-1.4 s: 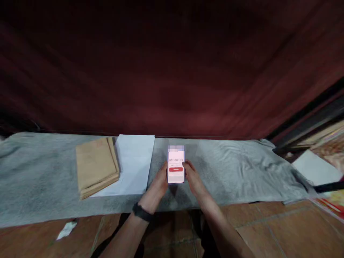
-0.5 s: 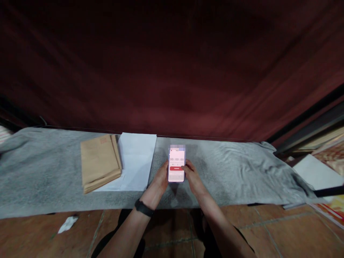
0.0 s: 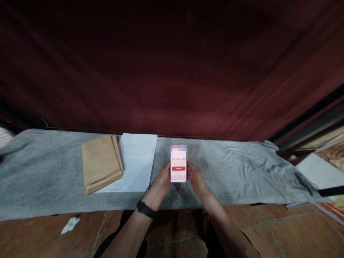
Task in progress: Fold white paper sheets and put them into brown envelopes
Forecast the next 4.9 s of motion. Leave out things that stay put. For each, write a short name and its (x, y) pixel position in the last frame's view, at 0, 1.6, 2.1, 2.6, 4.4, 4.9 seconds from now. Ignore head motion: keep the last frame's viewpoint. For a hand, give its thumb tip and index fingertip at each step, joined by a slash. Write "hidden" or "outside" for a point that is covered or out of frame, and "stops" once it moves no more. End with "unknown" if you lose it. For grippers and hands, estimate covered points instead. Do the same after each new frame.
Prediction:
smartphone in purple case: (179, 164) (242, 164) hidden hidden (243, 166) (243, 166)
white paper sheet: (137, 163) (137, 163) (137, 163) (137, 163) (128, 159) (129, 157)
stack of brown envelopes: (102, 163) (102, 163) (102, 163) (102, 163) hidden (92, 161)
left hand: (174, 161)/(178, 162) (154, 163)/(149, 159) unknown
right hand: (188, 163)/(183, 165) (246, 161)/(246, 165) unknown

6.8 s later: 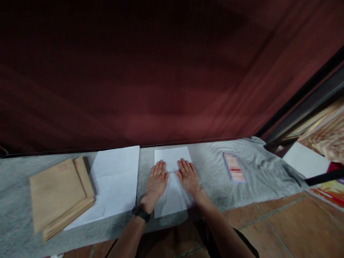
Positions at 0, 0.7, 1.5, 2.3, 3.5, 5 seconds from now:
left hand: (167, 175)/(165, 164) (177, 196)/(179, 181) (174, 172)/(173, 161) (164, 160)/(160, 153) (166, 186)/(163, 172) (171, 197)/(169, 183)
right hand: (178, 172)/(179, 162) (176, 190)/(175, 177) (183, 165)/(182, 157) (182, 156)/(185, 149) (188, 181)/(190, 168) (188, 187)/(189, 175)

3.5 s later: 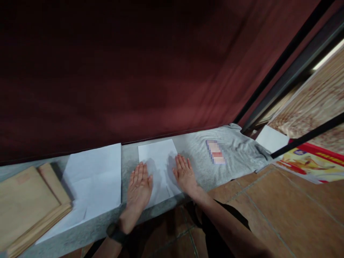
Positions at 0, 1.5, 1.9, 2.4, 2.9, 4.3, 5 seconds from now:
left hand: (151, 179)/(147, 166) (157, 189)/(154, 176) (159, 159)/(159, 151) (147, 154)/(144, 147) (145, 183)/(146, 172) (140, 191)/(143, 196) (141, 173)/(139, 181)
right hand: (173, 171)/(174, 159) (173, 177)/(174, 166) (160, 156)/(158, 149) (169, 153)/(171, 146) (181, 164)/(177, 160) (182, 178)/(178, 181) (179, 169)/(180, 175)

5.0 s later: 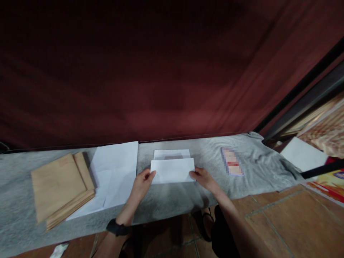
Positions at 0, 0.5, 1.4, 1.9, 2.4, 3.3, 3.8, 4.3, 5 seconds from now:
white paper sheet: (173, 168) (173, 165) (172, 163) (172, 163) (180, 144) (168, 175) stops
left hand: (155, 172)/(153, 180) (155, 167)/(154, 173) (157, 164)/(156, 166) (156, 164)/(155, 162) (159, 160)/(158, 158) (152, 180)/(151, 175) (163, 184)/(162, 173) (163, 187)/(160, 174) (166, 211)/(171, 191)
right hand: (191, 173)/(192, 179) (189, 168)/(190, 173) (188, 161)/(190, 165) (189, 160)/(191, 161) (199, 146)/(197, 149) (175, 174)/(174, 164) (178, 183)/(177, 171) (179, 191)/(177, 177) (187, 212)/(178, 190)

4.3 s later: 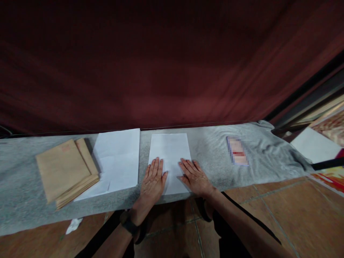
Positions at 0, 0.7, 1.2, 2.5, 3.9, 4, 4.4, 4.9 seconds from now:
left hand: (166, 174)/(163, 161) (168, 196)/(174, 178) (159, 190)/(169, 182) (158, 167)/(157, 171) (156, 153)/(153, 156) (156, 152)/(153, 156) (156, 152)/(154, 156) (171, 155)/(169, 147)
right hand: (182, 178)/(179, 164) (189, 197)/(181, 178) (191, 192)/(181, 178) (192, 164)/(193, 170) (191, 151)/(194, 154) (191, 150)/(194, 152) (175, 157)/(175, 147) (175, 160)/(172, 150)

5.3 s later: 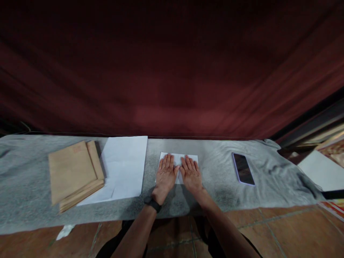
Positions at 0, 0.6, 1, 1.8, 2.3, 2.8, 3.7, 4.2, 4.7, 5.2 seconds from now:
white paper sheet: (178, 168) (179, 168) (178, 168) (179, 172) (186, 158) (182, 171) (181, 166) (185, 178) (187, 174) (187, 174)
left hand: (177, 167)/(173, 157) (166, 166)/(161, 156) (179, 172)/(181, 159) (164, 171)/(161, 161) (169, 179)/(177, 164) (170, 192)/(184, 187) (165, 178)/(174, 168) (204, 201)/(202, 186) (176, 175)/(181, 164) (180, 183)/(188, 175)
right hand: (183, 169)/(182, 159) (196, 165)/(199, 157) (177, 167)/(176, 158) (192, 162)/(191, 159) (200, 165)/(202, 164) (197, 176)/(193, 170) (203, 157)/(198, 157) (197, 174)/(195, 174) (199, 169)/(197, 167) (201, 168)/(205, 157)

